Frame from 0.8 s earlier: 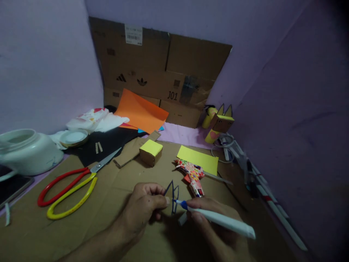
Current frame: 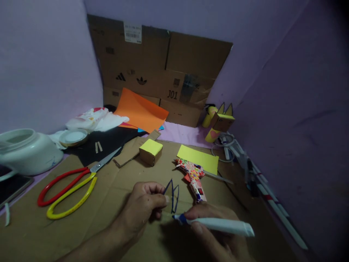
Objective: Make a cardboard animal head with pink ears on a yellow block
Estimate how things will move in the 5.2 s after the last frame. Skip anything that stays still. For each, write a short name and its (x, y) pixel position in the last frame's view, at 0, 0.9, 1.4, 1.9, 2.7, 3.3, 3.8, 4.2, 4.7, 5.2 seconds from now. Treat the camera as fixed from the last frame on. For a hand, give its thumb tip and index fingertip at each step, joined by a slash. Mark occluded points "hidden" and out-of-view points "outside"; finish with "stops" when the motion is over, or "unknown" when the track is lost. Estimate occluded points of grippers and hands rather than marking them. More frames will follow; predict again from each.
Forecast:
white marker with blue tip: (215, 224) (218, 221) (220, 220) (219, 218) (223, 215) (224, 214) (219, 205) (202, 204) (217, 195) (216, 199)
cardboard triangle ear with blue edges: (169, 196) (170, 196) (171, 201) (173, 202) (174, 207) (174, 208) (169, 195) (176, 209) (186, 205) (183, 207)
left hand: (170, 197)/(164, 199) (169, 199)/(164, 200) (172, 204)/(168, 204) (172, 205)/(168, 205) (171, 211)/(167, 209) (172, 212)/(169, 213) (168, 202)/(163, 200) (175, 224)/(177, 224) (177, 212)/(177, 206) (186, 219)/(179, 219)
right hand: (195, 223)/(189, 217) (197, 223)/(186, 217) (196, 217)/(191, 211) (196, 215)/(191, 208) (198, 212)/(192, 204) (199, 210)/(195, 203) (197, 196)/(196, 183) (181, 208)/(185, 188) (196, 191)/(203, 181) (194, 193)/(202, 180)

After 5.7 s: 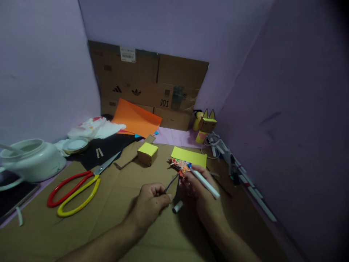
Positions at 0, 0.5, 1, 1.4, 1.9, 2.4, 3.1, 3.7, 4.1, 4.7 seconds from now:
white marker with blue tip: (203, 181) (205, 196) (196, 195) (196, 195) (199, 191) (202, 188) (210, 182) (203, 188) (210, 182) (201, 189)
right hand: (188, 173)/(192, 168) (186, 193)/(184, 192) (181, 193)/(179, 192) (180, 192)/(178, 192) (183, 187)/(180, 189) (188, 183)/(185, 183) (193, 177)/(190, 177) (188, 184)/(184, 184) (195, 175)/(192, 176) (186, 186)/(182, 185)

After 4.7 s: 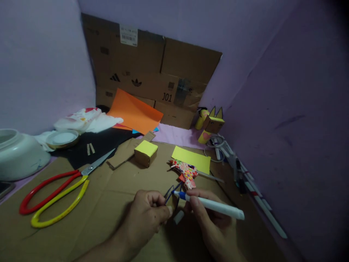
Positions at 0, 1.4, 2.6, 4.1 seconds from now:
white marker with blue tip: (210, 204) (193, 185) (214, 179) (168, 196)
cardboard triangle ear with blue edges: (174, 200) (168, 189) (151, 182) (151, 187)
cardboard triangle ear with blue edges: (169, 194) hidden (168, 204) (163, 194)
left hand: (171, 208)/(164, 214) (170, 199)/(162, 208) (149, 184)/(144, 183) (142, 181)/(147, 176)
right hand: (191, 198)/(185, 196) (176, 192)/(179, 173) (201, 181)/(201, 170) (168, 209)/(166, 190)

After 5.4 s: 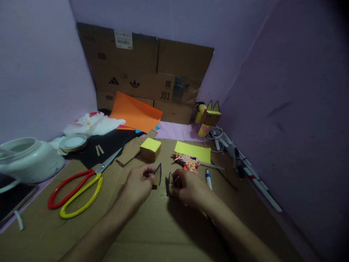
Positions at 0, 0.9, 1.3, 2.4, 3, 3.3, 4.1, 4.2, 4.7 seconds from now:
cardboard triangle ear with blue edges: (157, 175) (157, 178) (160, 174) (167, 181) (168, 181) (168, 182) (166, 182) (166, 183) (169, 184)
cardboard triangle ear with blue edges: (170, 185) (174, 173) (168, 176) (169, 178) (170, 178) (170, 178) (167, 180) (168, 180) (170, 182)
left hand: (153, 176)/(158, 174) (152, 178)/(153, 176) (157, 173)/(156, 174) (170, 182)/(168, 185) (170, 183)/(170, 186) (170, 184)/(170, 188) (169, 185)/(165, 188) (169, 186)/(165, 188) (165, 186)/(162, 194)
right hand: (172, 192)/(172, 186) (171, 174)/(176, 177) (164, 182)/(172, 172) (168, 177)/(169, 177) (169, 179)/(169, 174) (170, 179)/(168, 176) (168, 183)/(170, 180) (167, 185)/(169, 181) (166, 188)/(168, 186)

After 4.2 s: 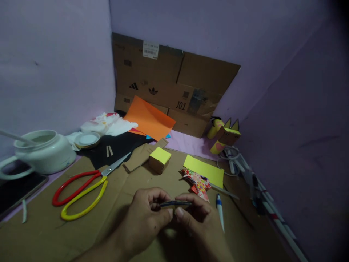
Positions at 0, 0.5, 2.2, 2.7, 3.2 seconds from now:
cardboard triangle ear with blue edges: (174, 205) (177, 207) (187, 205) (189, 202) (189, 205)
cardboard triangle ear with blue edges: (177, 203) (180, 206) (188, 203) (191, 200) (191, 203)
scissors with red and yellow handles: (98, 180) (98, 180) hidden (133, 215) hidden
left hand: (178, 211)/(172, 211) (173, 209)/(168, 218) unknown
right hand: (175, 208)/(176, 202) (175, 212)/(176, 208) (186, 211)/(184, 206) (191, 208)/(186, 205) (190, 209)/(187, 208)

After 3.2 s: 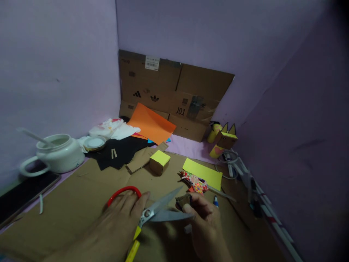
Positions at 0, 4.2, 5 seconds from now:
cardboard triangle ear with blue edges: (183, 202) (170, 196) (161, 186)
cardboard triangle ear with blue edges: (185, 199) (172, 198) (170, 199)

